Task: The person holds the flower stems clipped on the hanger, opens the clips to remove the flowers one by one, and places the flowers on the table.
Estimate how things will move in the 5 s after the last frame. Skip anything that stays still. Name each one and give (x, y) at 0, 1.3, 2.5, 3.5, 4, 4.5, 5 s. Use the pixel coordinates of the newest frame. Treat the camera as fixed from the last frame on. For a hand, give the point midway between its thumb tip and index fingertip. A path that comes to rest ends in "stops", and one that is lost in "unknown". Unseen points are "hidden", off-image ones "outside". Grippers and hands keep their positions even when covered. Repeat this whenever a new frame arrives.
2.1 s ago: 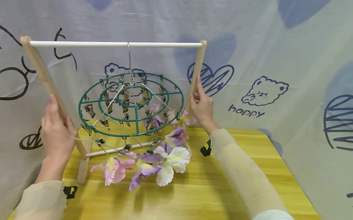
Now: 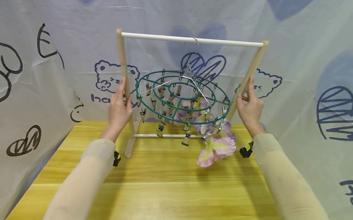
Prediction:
pink artificial iris: (216, 149) (216, 149) (216, 149) (216, 149) (216, 149) (216, 149) (203, 151)
left hand: (129, 90) (127, 92) (124, 114) (165, 142) (184, 151) (189, 141) (193, 136)
right hand: (242, 87) (240, 87) (240, 102) (227, 129) (217, 140) (209, 138) (206, 133)

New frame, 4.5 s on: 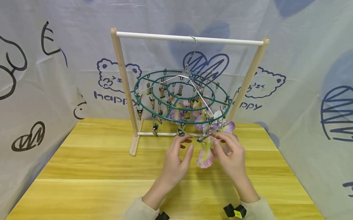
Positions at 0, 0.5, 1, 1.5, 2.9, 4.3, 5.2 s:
pink artificial iris: (207, 151) (206, 151) (204, 151) (206, 153) (205, 153) (206, 156) (201, 167)
left hand: (191, 140) (194, 135) (193, 135) (190, 135) (190, 135) (190, 138) (181, 146)
right hand: (211, 137) (208, 132) (205, 132) (204, 135) (203, 138) (205, 136) (203, 135)

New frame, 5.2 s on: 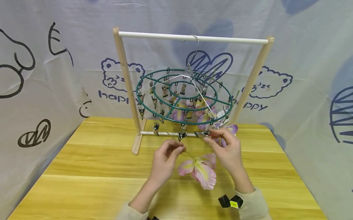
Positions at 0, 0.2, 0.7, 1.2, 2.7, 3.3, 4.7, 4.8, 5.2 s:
pink artificial iris: (199, 168) (197, 170) (184, 176) (169, 181) (137, 181) (136, 179) (130, 179) stops
left hand: (182, 145) (178, 146) (164, 146) (153, 146) (146, 148) (145, 150) (140, 155) (140, 154) (140, 151)

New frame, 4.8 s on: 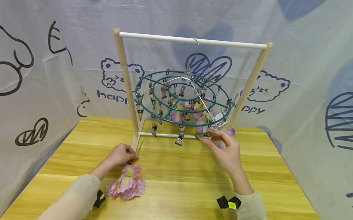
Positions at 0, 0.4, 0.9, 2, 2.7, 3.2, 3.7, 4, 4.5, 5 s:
purple artificial iris: (228, 134) (228, 134) (228, 134) (228, 134) (228, 134) (228, 134) (228, 134) (228, 134) (214, 144) (211, 149)
metal clip: hidden hidden hidden (220, 128) (220, 128) (220, 128) (220, 128) (215, 130) (212, 130) (210, 133)
left hand: (138, 155) (137, 152) (140, 141) (166, 144) (198, 156) (207, 145) (208, 135) (207, 133) (205, 132) (203, 132)
right hand: (203, 136) (204, 136) (207, 135) (235, 125) (227, 124) (222, 123) (219, 124) (218, 126) (214, 128) (213, 130)

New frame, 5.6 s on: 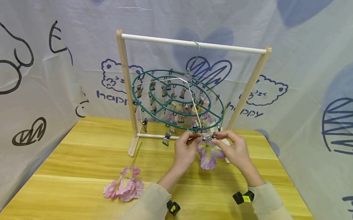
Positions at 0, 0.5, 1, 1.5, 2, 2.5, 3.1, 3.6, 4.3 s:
purple artificial iris: (208, 153) (208, 156) (205, 159) (205, 160) (204, 164) (201, 169) (192, 176) (180, 179) (173, 184)
left hand: (199, 135) (199, 138) (195, 139) (193, 140) (190, 143) (187, 147) (175, 150) (164, 149) (158, 150)
right hand: (211, 137) (210, 140) (208, 144) (208, 145) (209, 143) (210, 142) stops

